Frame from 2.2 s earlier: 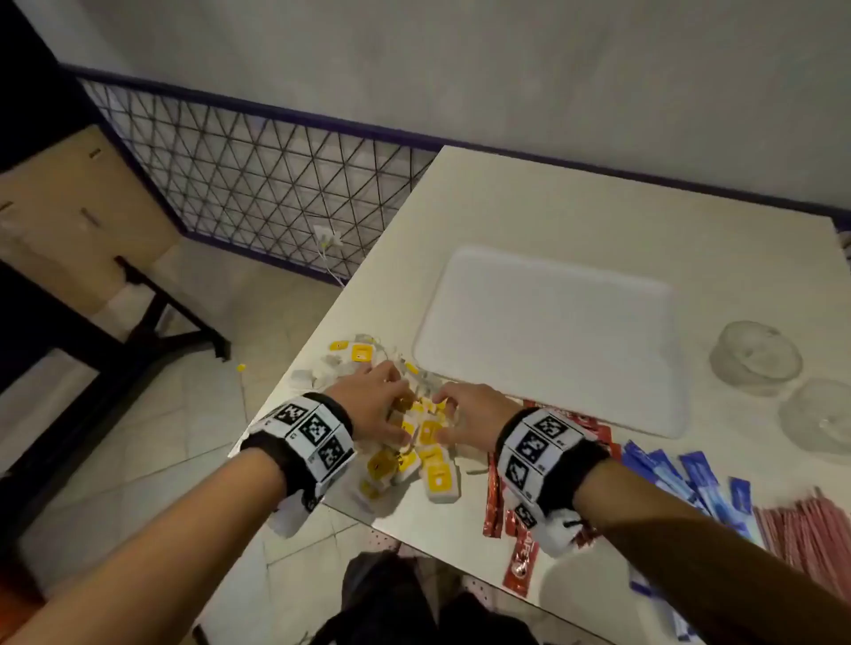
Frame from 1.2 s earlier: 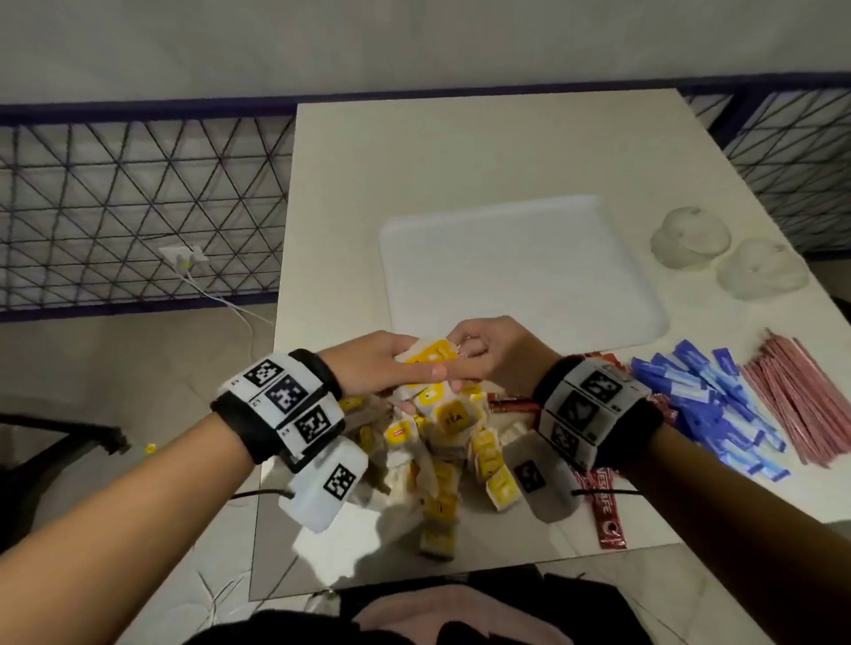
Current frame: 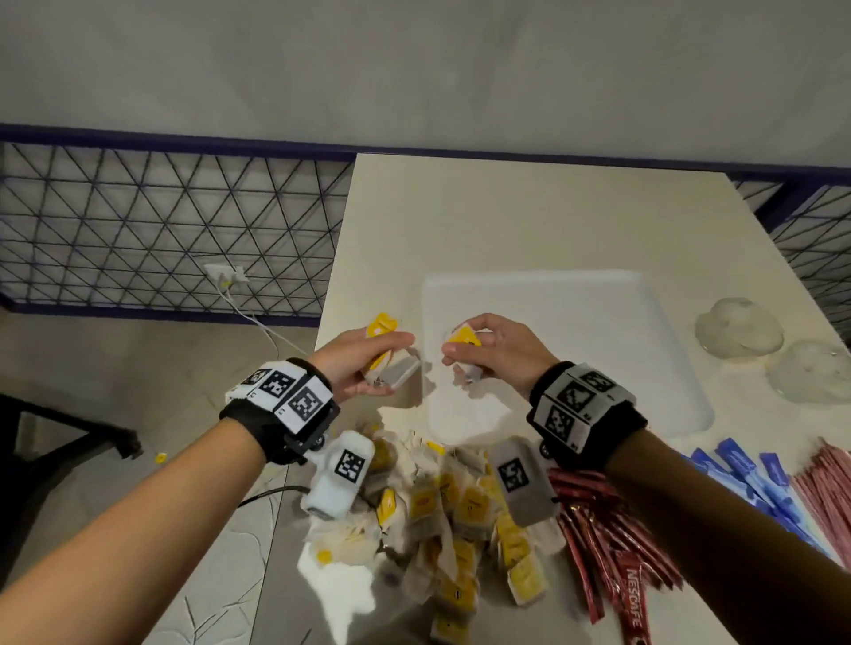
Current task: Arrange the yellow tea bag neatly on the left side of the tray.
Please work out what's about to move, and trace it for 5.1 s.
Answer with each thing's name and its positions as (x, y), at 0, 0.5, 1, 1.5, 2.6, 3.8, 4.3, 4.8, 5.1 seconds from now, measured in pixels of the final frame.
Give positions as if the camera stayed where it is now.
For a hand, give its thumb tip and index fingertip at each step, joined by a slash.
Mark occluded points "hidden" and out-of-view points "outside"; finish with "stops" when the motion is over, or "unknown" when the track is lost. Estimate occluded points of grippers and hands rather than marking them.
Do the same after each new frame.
yellow-tagged tea bag: (465, 350) (468, 302) (441, 289) (436, 286) hidden (432, 269) stops
yellow-tagged tea bag: (398, 371) (436, 313) (419, 305) (409, 309) (412, 275) (440, 283) stops
yellow-tagged tea bag: (382, 332) (428, 275) (413, 269) (409, 275) (395, 248) (402, 268) (403, 274) (407, 274) (412, 275)
left hand: (415, 338)/(407, 340) (457, 290)/(457, 284) (433, 284)/(439, 274) (430, 286)/(426, 290) (411, 245)/(418, 259) (429, 277)/(419, 283) (421, 284)/(415, 293) (424, 283)/(418, 291) (428, 279)/(417, 279)
right hand: (440, 346)/(451, 331) (448, 274)/(457, 284) (437, 286)/(446, 286) (438, 283)/(436, 279) (411, 269)/(418, 269) (445, 280)/(448, 281) (438, 275)/(440, 276) (429, 278)/(448, 279) (429, 280)/(442, 285)

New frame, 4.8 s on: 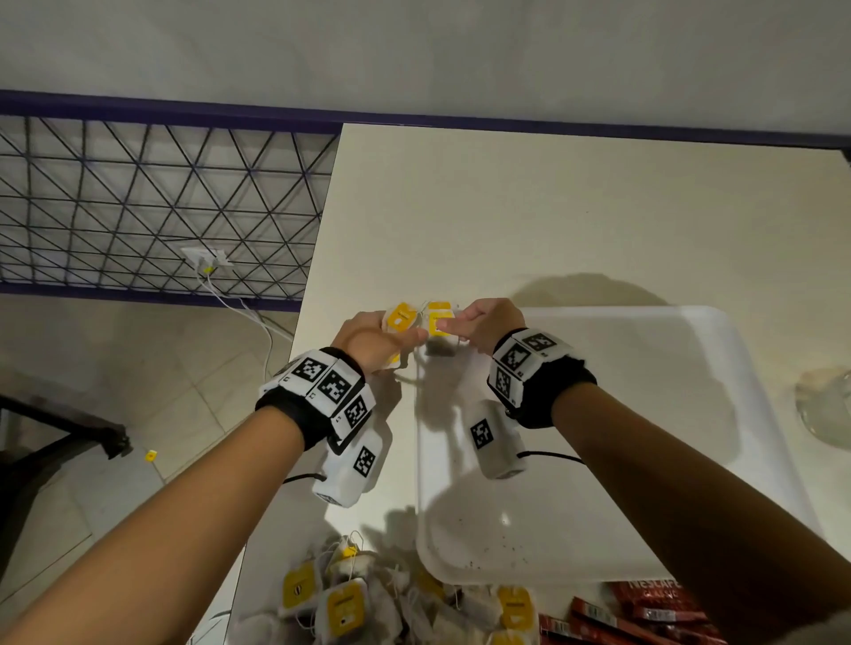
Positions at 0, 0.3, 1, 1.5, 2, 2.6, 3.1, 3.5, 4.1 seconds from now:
yellow-tagged tea bag: (395, 359) (398, 360) (407, 363) (388, 395) (434, 377) (445, 351) (441, 347) (437, 340) (437, 340)
yellow-tagged tea bag: (402, 319) (410, 316) (386, 315) (363, 349) (392, 360) (396, 348) (405, 337) (396, 335) (430, 373)
left hand: (425, 331)/(416, 343) (430, 324)/(416, 320) (407, 304)/(419, 331) (394, 340)/(399, 356) (415, 350)/(415, 380) (434, 351)/(423, 365) (428, 361)/(418, 326) (416, 338)/(406, 331) (457, 371)/(466, 374)
right hand: (433, 319)/(458, 324) (433, 321)/(451, 327) (400, 355)/(415, 351) (419, 369)/(427, 367) (444, 364)/(451, 364) (446, 335)/(450, 333) (455, 318)/(451, 333) (455, 320)/(449, 344) (444, 346)/(448, 354)

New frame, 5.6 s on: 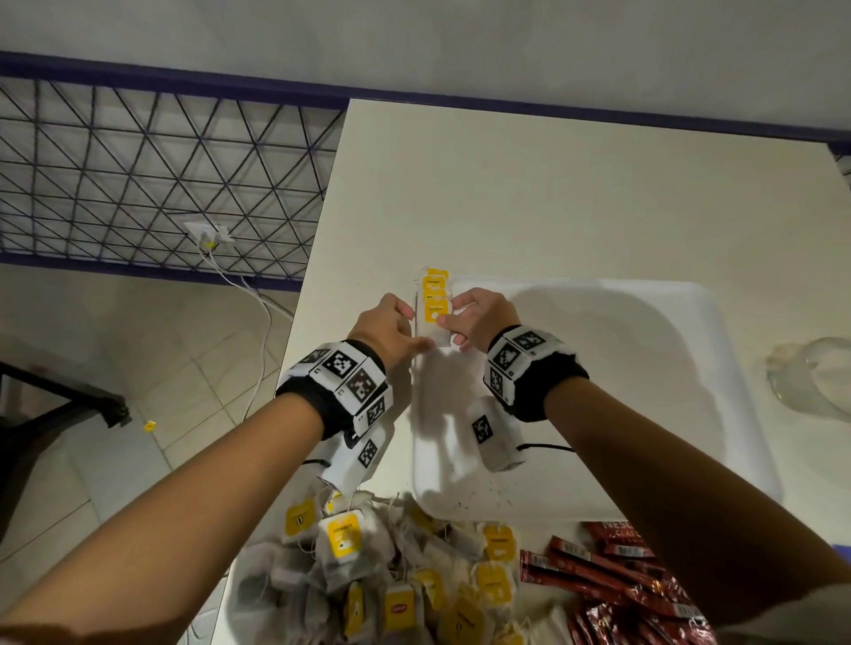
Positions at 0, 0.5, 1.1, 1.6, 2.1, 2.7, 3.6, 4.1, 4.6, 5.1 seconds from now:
yellow-tagged tea bag: hidden hidden hidden hidden (419, 536) (386, 521) (417, 437) (442, 375) (436, 336) (436, 332)
yellow-tagged tea bag: hidden hidden (354, 524) (362, 534) (373, 497) (300, 465) (372, 445) (380, 394) (386, 361) (401, 353)
left hand: (432, 337)/(410, 314) (430, 338)/(408, 326) (355, 561)/(356, 475) (376, 540)/(359, 500) (392, 522)/(391, 502) (340, 474)/(332, 460) (438, 426)/(399, 435) (418, 369)/(415, 381) (426, 337)/(401, 343) (430, 329)/(411, 334)
right hand: (434, 317)/(447, 308) (445, 321)/(459, 316) (366, 543)/(372, 480) (377, 535)/(385, 521) (399, 508)/(402, 492) (386, 493)/(379, 461) (417, 394)/(417, 397) (444, 354)/(449, 368) (432, 318)/(446, 322) (438, 308)/(456, 314)

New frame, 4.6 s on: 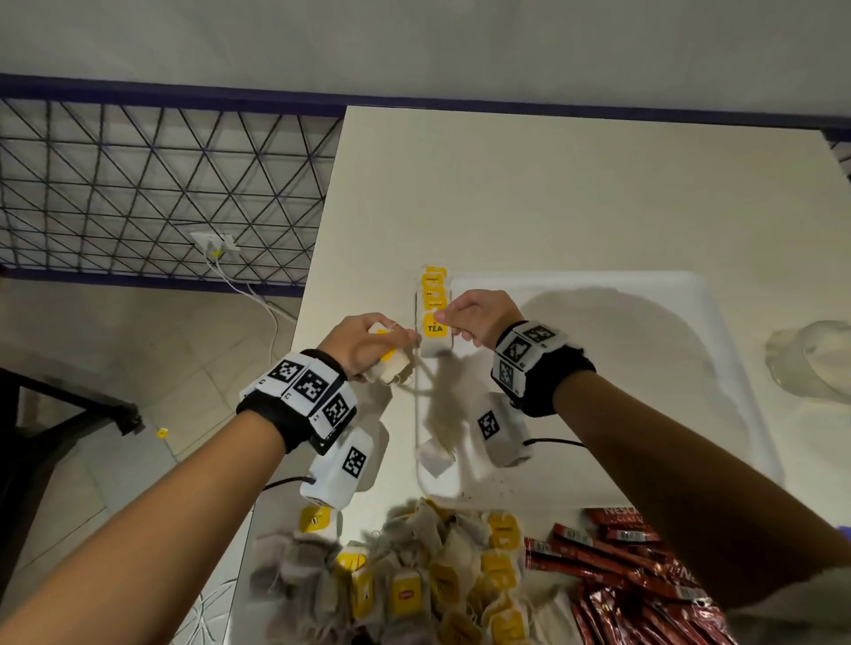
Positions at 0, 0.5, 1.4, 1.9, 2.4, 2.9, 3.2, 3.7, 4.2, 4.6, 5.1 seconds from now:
yellow-tagged tea bag: hidden hidden (426, 358) (427, 353) (431, 366) (437, 371) (438, 355) (434, 340) stops
yellow-tagged tea bag: (387, 356) (402, 349) (366, 366) (390, 389) (384, 383) (399, 403) (398, 396) (398, 353) (404, 351) (401, 361) (430, 359)
left hand: (425, 332)/(401, 338) (429, 324)/(411, 331) (381, 332)/(372, 342) (423, 348)/(414, 364) (410, 334)/(416, 363) (425, 377)/(432, 390) (435, 379)/(418, 388) (437, 347)/(414, 347) (445, 344)/(413, 349) (410, 312)/(420, 346) (413, 362)/(411, 368)
right hand: (431, 314)/(444, 318) (436, 304)/(454, 309) (429, 338)/(445, 347) (429, 331)/(435, 324) (429, 351)/(429, 359) (436, 357)/(442, 355) (438, 343)/(446, 344) (434, 328)/(446, 325) (435, 315)/(451, 321) (396, 362)/(417, 376) (431, 355)/(447, 356)

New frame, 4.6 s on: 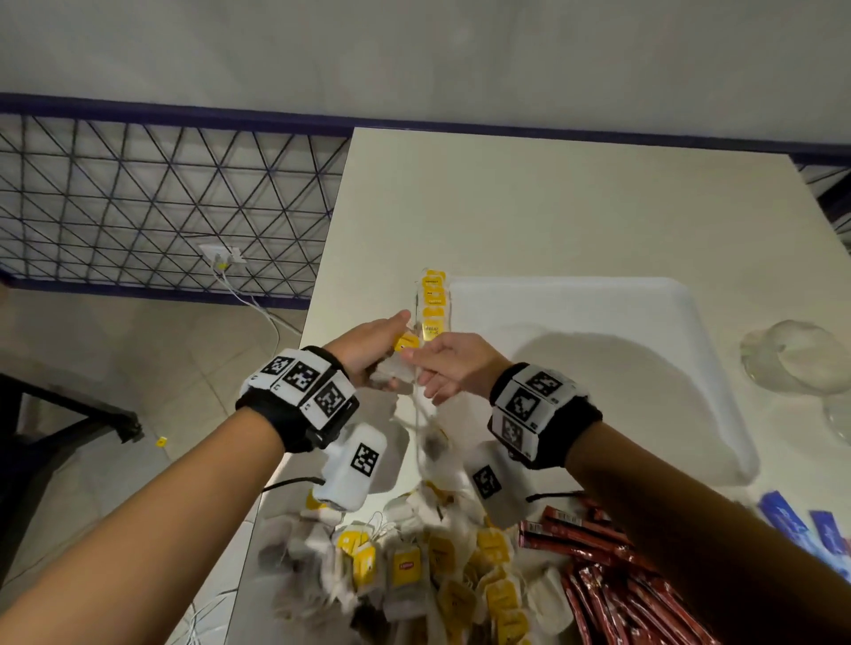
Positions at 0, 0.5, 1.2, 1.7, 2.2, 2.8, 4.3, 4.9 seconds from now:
yellow-tagged tea bag: (404, 351) (430, 346) (434, 362) (432, 366) (433, 348) (434, 344) (434, 336) (434, 336)
yellow-tagged tea bag: hidden (388, 390) hidden hidden (405, 354) hidden (372, 399) (436, 378)
left hand: (412, 308)/(421, 339) (415, 351)/(413, 356) (432, 353)/(421, 369) (432, 359)/(414, 382) (437, 361)/(415, 361) (429, 328)/(411, 349) (382, 372)/(382, 389) (431, 370)/(428, 363)
right hand: (399, 351)/(419, 364) (431, 344)/(446, 345) (437, 354)/(444, 355) (435, 359)/(445, 363) (436, 341)/(446, 343) (435, 332)/(452, 339) (437, 363)/(448, 368) (437, 360)/(443, 361)

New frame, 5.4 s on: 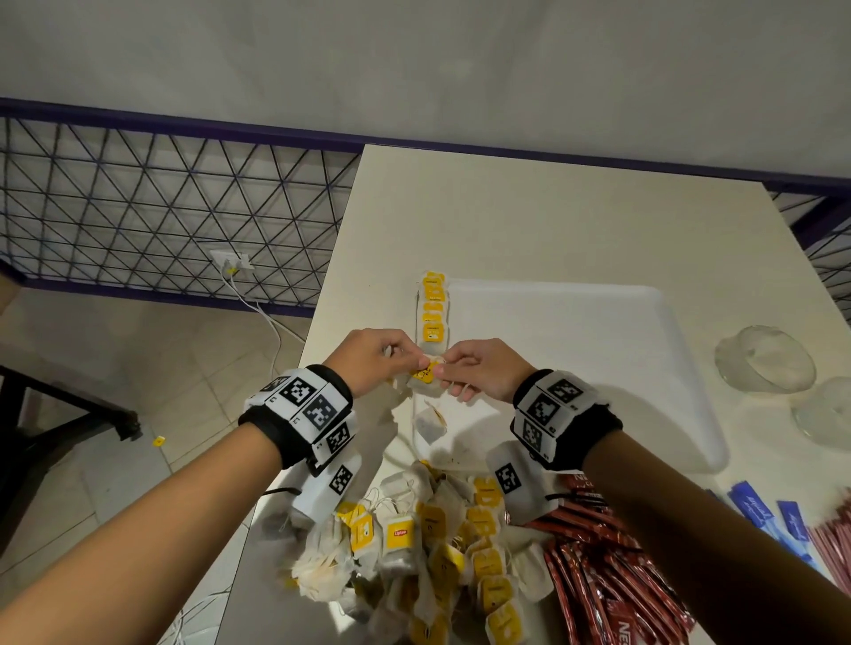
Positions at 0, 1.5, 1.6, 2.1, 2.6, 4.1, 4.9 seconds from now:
yellow-tagged tea bag: (428, 375) (437, 360) (434, 356) (431, 343) stops
yellow-tagged tea bag: (429, 424) (429, 424) (429, 424) (429, 424) (429, 424) (428, 371) (432, 359)
left hand: (429, 357)/(423, 360) (436, 346)/(426, 350) (429, 344)/(424, 344) (443, 362)/(416, 347) (445, 389)/(418, 403) (419, 370)/(417, 362) (428, 358)/(413, 348)
right hand: (430, 369)/(436, 372) (435, 356)/(441, 351) (432, 348)/(439, 347) (434, 333)/(440, 334) (442, 419)/(431, 404) (433, 363)/(435, 374) (437, 356)/(445, 349)

